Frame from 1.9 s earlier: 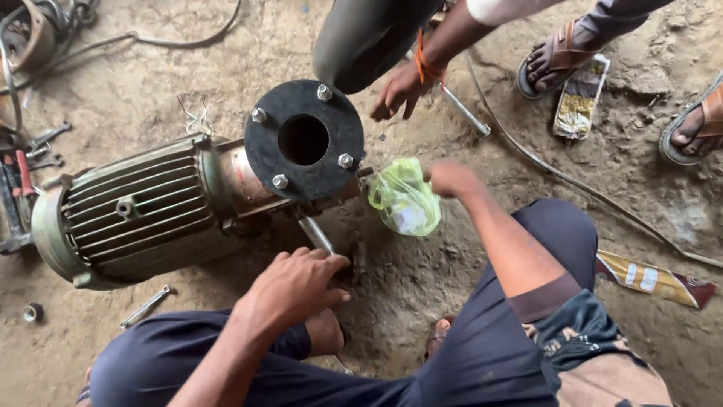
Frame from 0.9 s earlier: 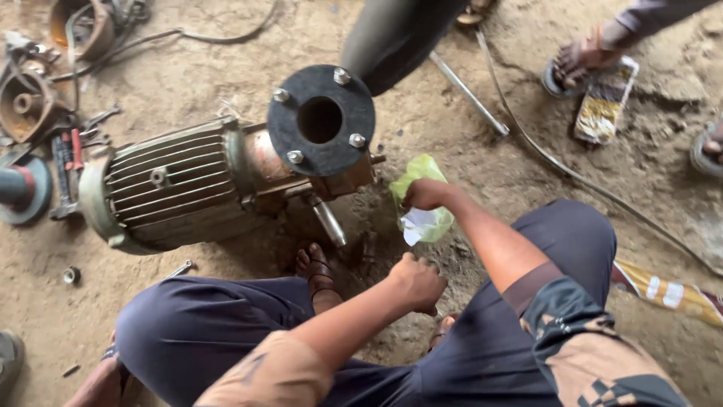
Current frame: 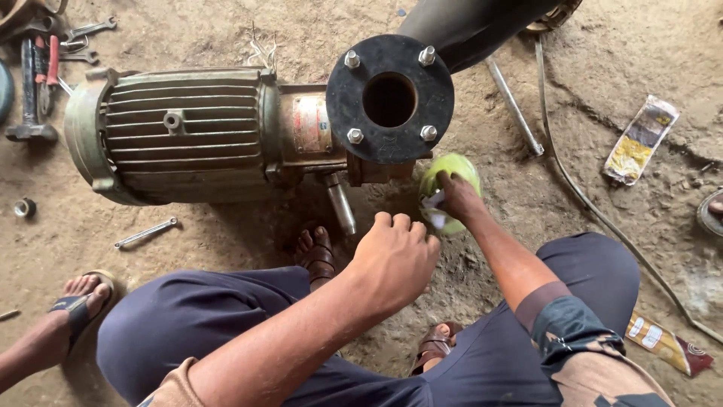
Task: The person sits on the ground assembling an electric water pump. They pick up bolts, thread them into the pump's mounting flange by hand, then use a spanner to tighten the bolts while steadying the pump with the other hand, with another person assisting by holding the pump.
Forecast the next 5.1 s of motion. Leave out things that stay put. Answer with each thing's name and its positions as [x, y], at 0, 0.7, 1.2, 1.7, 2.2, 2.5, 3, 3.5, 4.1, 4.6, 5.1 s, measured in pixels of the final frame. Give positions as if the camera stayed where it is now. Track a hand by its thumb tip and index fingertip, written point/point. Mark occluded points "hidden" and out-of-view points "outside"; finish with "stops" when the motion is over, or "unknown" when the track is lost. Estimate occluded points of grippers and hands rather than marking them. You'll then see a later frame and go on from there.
green plastic bag: [451, 190] [458, 203] [472, 186] [472, 186] [472, 186] [472, 186] [466, 201] [636, 159] [675, 169] stops
white paper slip: [434, 208] [444, 192] [460, 159] stops
steel hex bolt: hidden [415, 182] [427, 166] [440, 148] [454, 134] [471, 211] [422, 223] [432, 239] [419, 239] [421, 235] [416, 232]
steel hex bolt: hidden hidden hidden hidden hidden hidden hidden hidden [447, 235] [473, 226] [455, 227]
steel hex nut: hidden hidden hidden hidden hidden hidden [436, 222] [449, 239] hidden hidden [439, 231]
left hand: [424, 273]/[418, 250] [417, 276]/[413, 260] [413, 290]/[407, 271] [423, 275]/[417, 257] [422, 294]/[423, 246] [460, 246]/[457, 191] [433, 235]/[412, 221] [437, 251]/[424, 234] [422, 251]/[414, 236] [431, 250]/[418, 229] [417, 244]/[402, 234]
right hand: [435, 203]/[434, 176] [451, 162]/[456, 167] [410, 176]/[409, 169] [429, 146]/[435, 129] [443, 141]/[454, 127] [465, 202]/[456, 208] [473, 226]/[468, 211] [585, 183]/[611, 169] [428, 233]/[422, 242] [451, 233]/[431, 221] [433, 236]/[416, 229]

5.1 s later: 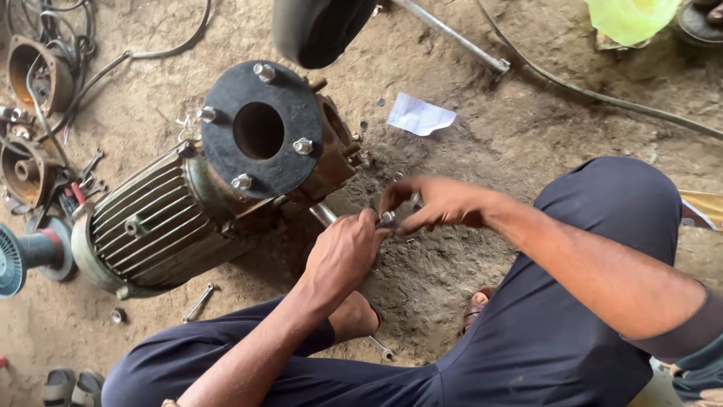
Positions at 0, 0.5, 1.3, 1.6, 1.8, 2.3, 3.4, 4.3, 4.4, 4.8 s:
steel hex bolt: [382, 220] [373, 217] [364, 224] [373, 228] [373, 229] [368, 233] [359, 229] [384, 157] [387, 132] [373, 145]
steel hex nut: [387, 217] [386, 210] [396, 209] [406, 191] [412, 181] [425, 156] stops
left hand: [384, 232]/[367, 229] [380, 226]/[365, 223] [378, 228]/[368, 219] [380, 230]/[368, 224] [385, 229]/[366, 228] [380, 226]/[373, 217] [381, 228]/[366, 218] [343, 167]/[334, 160] [333, 158]/[327, 154] [338, 154]/[335, 151]
right hand: [387, 222]/[383, 216] [392, 214]/[385, 206] [392, 210]/[390, 204] [390, 208]/[396, 216] [403, 216]/[395, 202] [410, 228]/[397, 213] [387, 207]/[389, 224] [388, 158]/[390, 155] [385, 133]/[388, 134] [364, 135]/[360, 139]

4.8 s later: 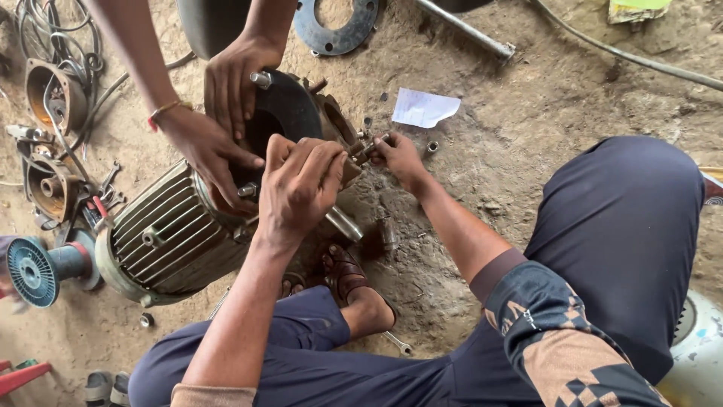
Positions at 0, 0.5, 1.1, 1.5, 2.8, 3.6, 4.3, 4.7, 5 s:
steel hex bolt: [375, 145] [373, 144] [374, 138] [372, 141] [344, 153] stops
steel hex nut: [433, 147] [433, 147] [433, 147] [433, 147] hidden [373, 138] [360, 145] stops
left hand: [341, 156]/[337, 152] [342, 158]/[339, 153] [341, 158]/[339, 150] [340, 159]/[339, 150] [329, 129]/[324, 124] [337, 130]/[332, 127] [336, 129]/[332, 126] [336, 130]/[331, 127] [343, 132]/[333, 131]
right hand: [369, 131]/[365, 135] [371, 137]/[378, 142] [369, 137]/[368, 133] [368, 139]/[366, 132] [413, 141]/[417, 126] [389, 134]/[388, 126] [407, 102]/[396, 122] [398, 116]/[404, 146] [399, 167]/[409, 163]

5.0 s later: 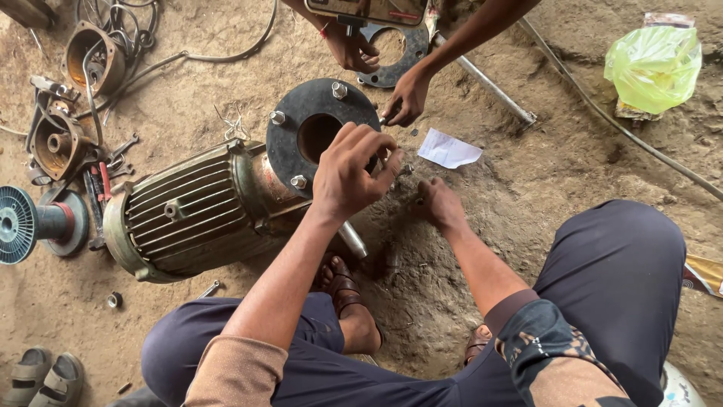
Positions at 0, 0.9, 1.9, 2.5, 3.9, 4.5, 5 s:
steel hex nut: [420, 201] [416, 168] [413, 168] hidden hidden hidden hidden
left hand: [398, 153]/[388, 150] [400, 156]/[394, 150] [402, 155]/[395, 150] [408, 187]/[414, 177] [405, 166]/[405, 164] stops
right hand: [413, 201]/[422, 199] [433, 168]/[415, 159] [414, 174]/[416, 159] [415, 170]/[412, 160] [441, 141]/[420, 155] [438, 149]/[434, 159] [415, 165]/[419, 170]

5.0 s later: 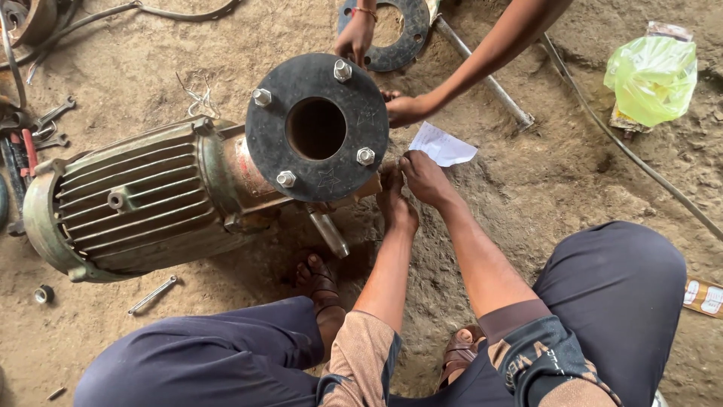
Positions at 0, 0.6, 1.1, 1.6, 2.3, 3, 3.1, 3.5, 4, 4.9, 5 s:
left hand: [396, 164]/[394, 159] [390, 154]/[389, 146] [396, 156]/[393, 150] [428, 163]/[417, 143] [382, 187]/[385, 140] outside outside outside outside/[17, 140] [101, 155]/[107, 150] [95, 156]/[100, 149]
right hand: [403, 158]/[406, 163] [408, 157]/[406, 157] [406, 148]/[404, 145] [408, 138]/[407, 143] [420, 108]/[417, 105] [416, 127]/[428, 72] [388, 135]/[421, 66] [302, 140]/[307, 54] [317, 133]/[312, 64] [315, 126]/[308, 63] [314, 125]/[308, 63]

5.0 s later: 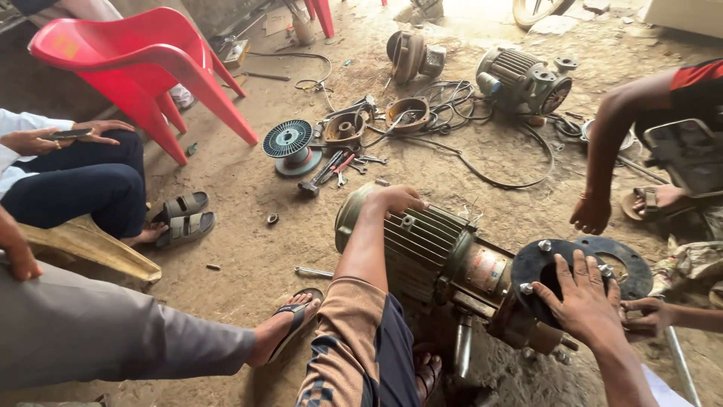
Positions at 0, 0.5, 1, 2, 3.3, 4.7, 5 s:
left hand: [427, 207]/[420, 204] [430, 204]/[421, 202] [430, 204]/[421, 202] [402, 199]/[388, 181] [377, 221]/[355, 218] [369, 223]/[349, 220] [375, 208]/[361, 200]
right hand: [539, 286]/[561, 255] [539, 285]/[560, 254] [538, 285]/[559, 255] [469, 248]/[482, 226] [400, 241]/[422, 224] [389, 227]/[414, 212] [388, 219]/[413, 205]

